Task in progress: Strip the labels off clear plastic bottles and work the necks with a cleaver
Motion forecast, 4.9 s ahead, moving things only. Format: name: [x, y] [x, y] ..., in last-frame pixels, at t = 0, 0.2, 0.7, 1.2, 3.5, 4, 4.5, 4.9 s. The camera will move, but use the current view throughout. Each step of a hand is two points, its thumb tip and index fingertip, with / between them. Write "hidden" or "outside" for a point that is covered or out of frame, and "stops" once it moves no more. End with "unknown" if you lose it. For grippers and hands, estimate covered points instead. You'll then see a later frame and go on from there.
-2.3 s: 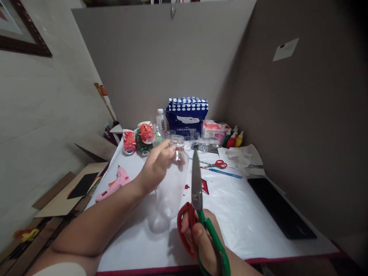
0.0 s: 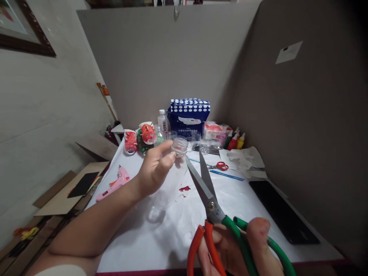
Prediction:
clear plastic bottle: [167, 180] [167, 180] [167, 182] [166, 184] [160, 187] [160, 183] stops
large red and green scissors: [214, 213] [215, 213] [218, 212] [222, 221] hidden [222, 219] [219, 220] [217, 221]
left hand: [175, 153]/[182, 161] [175, 153]/[185, 160] [176, 153]/[183, 161] [179, 158]/[186, 165] [178, 156]/[185, 163] [183, 167]/[189, 169] [176, 158]/[181, 161] [176, 159]/[180, 163]
right hand: [261, 219]/[200, 268] [265, 221]/[207, 274] [264, 211]/[210, 275] [266, 221]/[209, 274] unknown

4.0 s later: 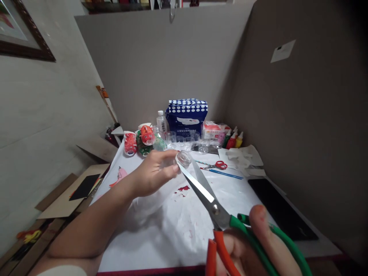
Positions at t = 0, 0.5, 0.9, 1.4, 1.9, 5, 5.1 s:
large red and green scissors: [220, 216] [216, 217] [214, 218] [224, 217] [227, 220] hidden hidden
left hand: [180, 167]/[186, 168] [172, 157]/[178, 160] [172, 158]/[177, 162] [173, 161]/[182, 158] [172, 163]/[184, 155] [172, 155]/[184, 156] [171, 155]/[184, 150]
right hand: [248, 210]/outside [259, 221]/[215, 272] [258, 222]/[207, 274] [252, 208]/outside [254, 208]/outside unknown

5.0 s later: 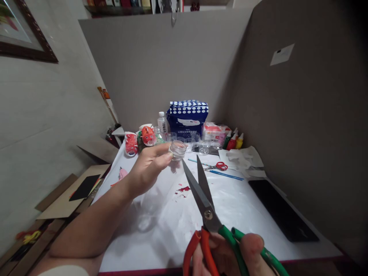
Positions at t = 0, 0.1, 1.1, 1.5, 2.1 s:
large red and green scissors: hidden hidden [225, 211] [236, 211] [251, 210]
left hand: [173, 156]/[185, 156] [172, 155]/[186, 151] [173, 161]/[177, 166] [171, 158]/[180, 161] [176, 170]/[183, 159]

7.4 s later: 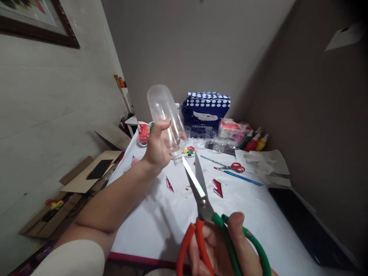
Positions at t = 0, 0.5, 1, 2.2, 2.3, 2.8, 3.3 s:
clear plastic bottle: [167, 123] [159, 113] [152, 108] [159, 117] [156, 114] [159, 114] [167, 122]
large red and green scissors: [205, 210] hidden hidden [211, 207] [215, 200] [214, 192] [214, 192]
left hand: [169, 120]/[178, 125] [170, 123]/[174, 127] [165, 119]/[171, 126] [163, 114]/[173, 120] [160, 114]/[171, 121] [168, 123]/[179, 128] [177, 129]/[184, 136]

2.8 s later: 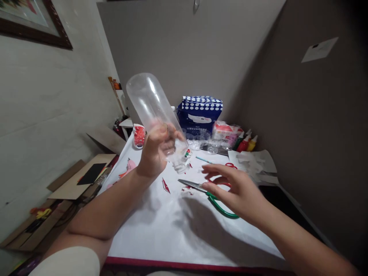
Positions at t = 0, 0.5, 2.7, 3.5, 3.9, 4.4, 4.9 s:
clear plastic bottle: [156, 117] [164, 124] [197, 153] [176, 217] [176, 216] [178, 214] [188, 213]
large red and green scissors: [208, 191] [208, 191] [208, 191] [213, 188] [217, 181] [221, 173] [229, 173]
left hand: [165, 125]/[176, 130] [173, 131]/[180, 138] unknown
right hand: [204, 184]/[202, 170] [189, 164]/[191, 160] [225, 184]/[223, 179] [224, 194]/[219, 187] [234, 190]/[220, 181] [231, 181]/[224, 176] unknown

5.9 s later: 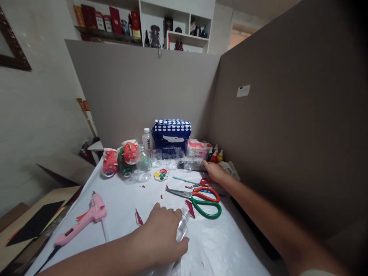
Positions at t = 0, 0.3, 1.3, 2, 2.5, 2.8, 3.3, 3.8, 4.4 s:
clear plastic bottle: [168, 247] [168, 250] [156, 254] [154, 253] [154, 255] [160, 260] [162, 262] [165, 259] [165, 257]
steel cleaver with black handle: [198, 167] [200, 170] [200, 159] [216, 145] [221, 140] [191, 198] stops
clear plastic bottle offcut: [194, 163] [194, 163] [194, 163] [194, 163] [194, 163] [194, 163] [197, 162] [200, 161] [209, 143]
left hand: [189, 239]/[180, 224] [189, 239]/[180, 223] [186, 227]/[167, 228] [184, 236]/[165, 221] [184, 234]/[166, 224] [190, 254]/[172, 227] [196, 268]/[192, 211] [191, 261]/[183, 206] [189, 262]/[183, 206]
right hand: [204, 172]/[203, 166] [205, 172]/[205, 167] [208, 163]/[207, 160] [216, 152]/[214, 151] [219, 155]/[216, 157] [204, 197]/[194, 191] [183, 184]/[181, 169] [193, 162]/[196, 154] [204, 146]/[210, 136]

